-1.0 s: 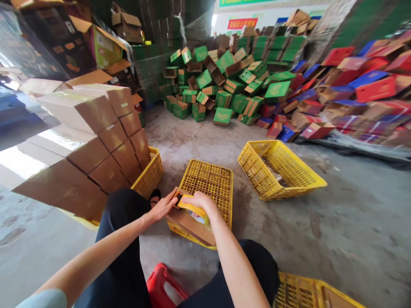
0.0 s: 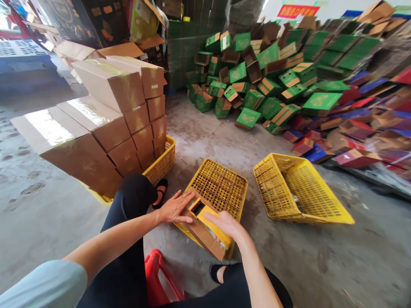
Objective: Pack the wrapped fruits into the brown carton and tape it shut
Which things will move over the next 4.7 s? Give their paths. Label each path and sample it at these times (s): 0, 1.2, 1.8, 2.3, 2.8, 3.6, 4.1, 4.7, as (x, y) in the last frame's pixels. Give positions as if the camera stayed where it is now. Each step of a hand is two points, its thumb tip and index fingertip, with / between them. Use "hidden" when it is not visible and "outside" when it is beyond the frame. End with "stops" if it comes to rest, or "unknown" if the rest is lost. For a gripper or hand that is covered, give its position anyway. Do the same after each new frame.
yellow tape dispenser: (210, 222) (223, 239) (228, 246) (229, 246) (235, 253) (243, 264) (244, 265) (249, 275)
left hand: (191, 223)/(195, 194) (197, 244)/(204, 208) (199, 253)/(209, 216) (203, 263)/(214, 225) (205, 261)/(213, 222) (207, 268)/(217, 228) (210, 274)/(223, 235) (211, 279)/(226, 240)
right hand: (206, 213)/(210, 228) (218, 227)/(219, 243) (221, 233)/(223, 249) (222, 234)/(227, 252) (229, 240)/(234, 259) (237, 250)/(242, 270) (236, 251)/(242, 272) (243, 260)/(247, 282)

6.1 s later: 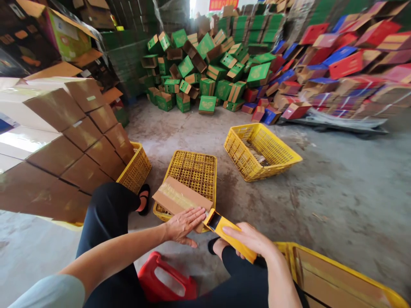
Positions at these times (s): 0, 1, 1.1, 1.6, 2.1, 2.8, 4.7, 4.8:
small brown cardboard carton: (182, 202) (182, 202) (182, 202) (182, 203) (182, 203) (183, 204) (182, 211) (183, 210)
yellow tape dispenser: (230, 234) (234, 238) (234, 238) (238, 244) (236, 242) (227, 226) (198, 183) (198, 183)
left hand: (197, 247)/(206, 214) (199, 247)/(208, 217) (200, 247)/(210, 217) (199, 245)/(209, 218) (200, 250)/(210, 219) (201, 251)/(210, 219) (170, 209)/(166, 193) (174, 212)/(174, 197)
right hand: (222, 225)/(229, 240) (228, 230)/(232, 244) (226, 230)/(232, 244) (230, 234)/(235, 248) (227, 232)/(235, 249) (218, 217)/(222, 219) unknown

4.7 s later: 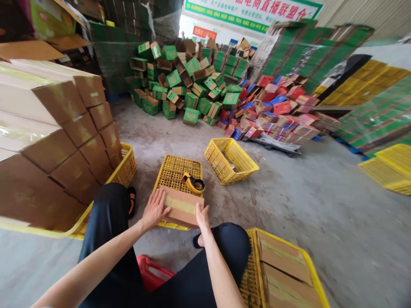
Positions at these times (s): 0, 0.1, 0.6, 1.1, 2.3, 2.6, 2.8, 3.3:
left hand: (169, 206)/(165, 192) (173, 209)/(172, 195) (171, 207)/(173, 195) (172, 206)/(174, 196) (167, 212)/(166, 197) (169, 222)/(174, 208) (166, 218)/(171, 204) (164, 217)/(166, 200)

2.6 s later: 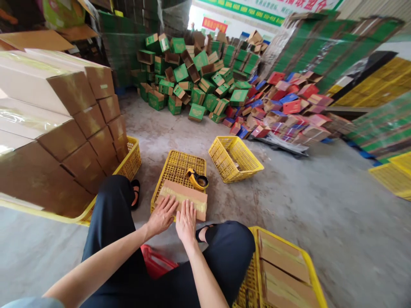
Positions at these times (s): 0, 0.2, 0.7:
left hand: (173, 215)/(178, 202) (170, 211)/(175, 198) (169, 210)/(171, 194)
right hand: (179, 211)/(183, 201) (173, 210)/(174, 199) (192, 214)/(198, 206)

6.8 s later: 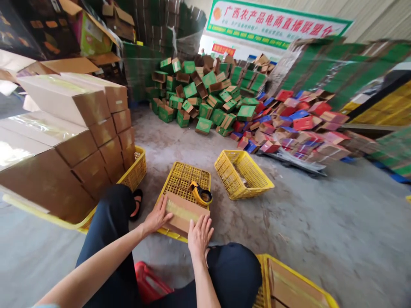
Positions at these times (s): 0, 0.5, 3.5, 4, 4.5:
left hand: (172, 213)/(167, 195) (168, 209)/(168, 197) (174, 216)/(170, 201) (189, 225)/(182, 205) (201, 244)/(199, 218)
right hand: (193, 221)/(203, 216) (169, 210)/(171, 200) (203, 223)/(204, 218) unknown

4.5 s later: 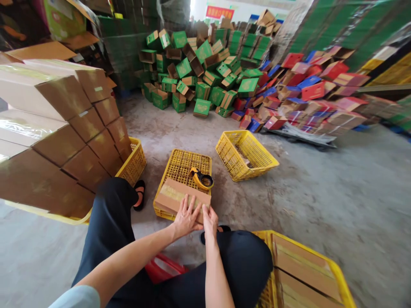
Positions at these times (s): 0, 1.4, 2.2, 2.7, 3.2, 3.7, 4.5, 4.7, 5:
left hand: (204, 228)/(201, 203) (177, 212)/(169, 191) (191, 224)/(190, 207) (169, 208)/(170, 196) (166, 207)/(169, 196) (168, 207)/(170, 196) (181, 209)/(182, 199) (169, 201)/(170, 190) (165, 198)/(165, 186)
right hand: (205, 204)/(203, 204) (204, 198)/(202, 203) (204, 198)/(203, 203) (204, 201)/(208, 199) (172, 208)/(172, 197) (194, 212)/(197, 204) (190, 206)/(197, 199) (195, 205)/(202, 198) (197, 201)/(206, 196)

